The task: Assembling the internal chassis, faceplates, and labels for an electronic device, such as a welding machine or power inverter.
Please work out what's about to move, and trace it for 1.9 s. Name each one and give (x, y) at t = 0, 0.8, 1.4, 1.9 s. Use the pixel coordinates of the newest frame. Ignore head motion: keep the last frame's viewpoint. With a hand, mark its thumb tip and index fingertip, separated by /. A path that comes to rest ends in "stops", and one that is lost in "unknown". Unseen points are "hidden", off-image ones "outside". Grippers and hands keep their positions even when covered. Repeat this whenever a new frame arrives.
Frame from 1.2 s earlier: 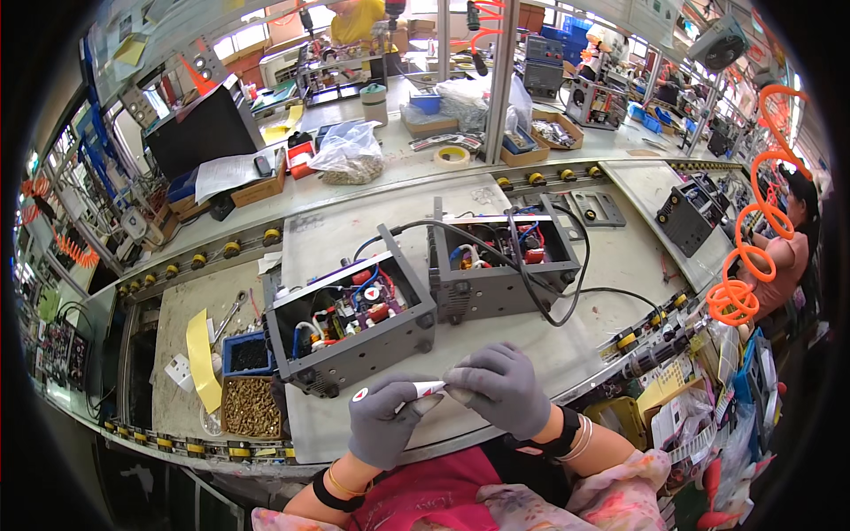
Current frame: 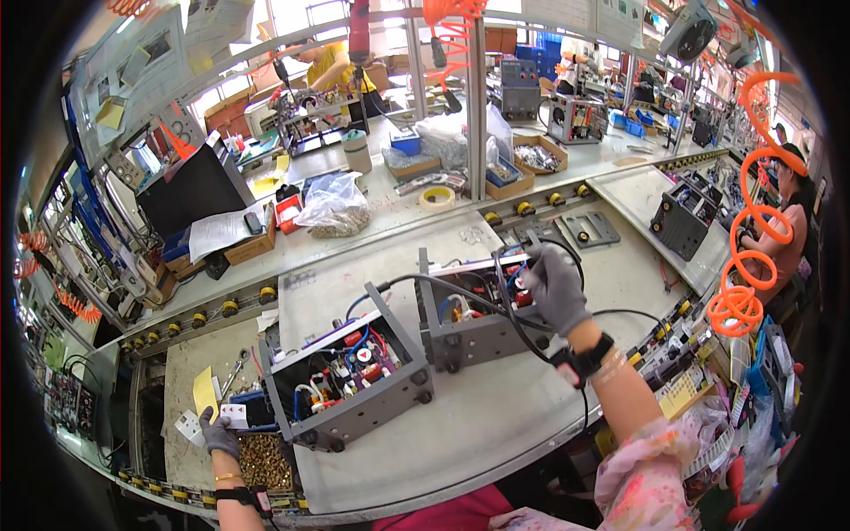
open grey welder chassis: (345, 376) (343, 376) (327, 314) (332, 293)
open grey welder chassis: (486, 308) (486, 308) (486, 308) (474, 373)
black power cable: (529, 265) (504, 201) (473, 218) (511, 278)
round red and white sticker: hidden (315, 436) (300, 336) hidden
left hand: (225, 420)/(210, 405) (356, 430)/(341, 412) (333, 341)/(325, 331) (336, 308)/(335, 297)
right hand: (521, 282)/(527, 259) (513, 197)/(499, 190) (501, 230)/(487, 218) (482, 425)/(486, 414)

